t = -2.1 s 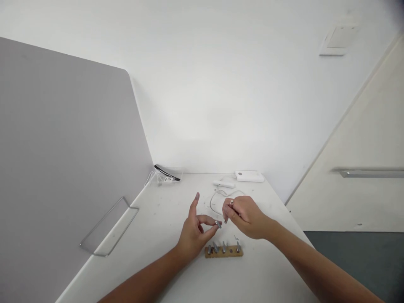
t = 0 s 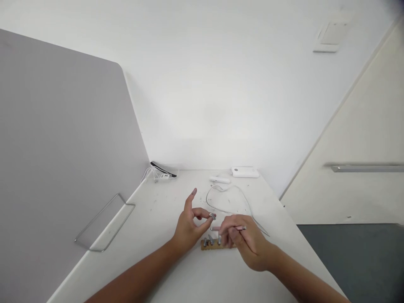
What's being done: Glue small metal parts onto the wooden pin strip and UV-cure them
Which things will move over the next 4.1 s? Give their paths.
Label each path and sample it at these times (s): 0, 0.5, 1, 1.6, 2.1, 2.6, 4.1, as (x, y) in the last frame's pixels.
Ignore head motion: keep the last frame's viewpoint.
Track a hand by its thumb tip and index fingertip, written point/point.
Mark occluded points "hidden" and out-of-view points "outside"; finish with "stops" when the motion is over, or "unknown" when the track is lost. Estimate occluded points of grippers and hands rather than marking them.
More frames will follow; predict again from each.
thin pink nail-art pen: (231, 228) (234, 218) (221, 218) (229, 229) (232, 219) (231, 222) (233, 229)
right hand: (230, 228)/(220, 237) (230, 220)/(224, 227) (228, 225)/(219, 227) (228, 228)/(220, 237) (230, 219)/(224, 229) (230, 221)/(220, 226) (229, 229)/(222, 240)

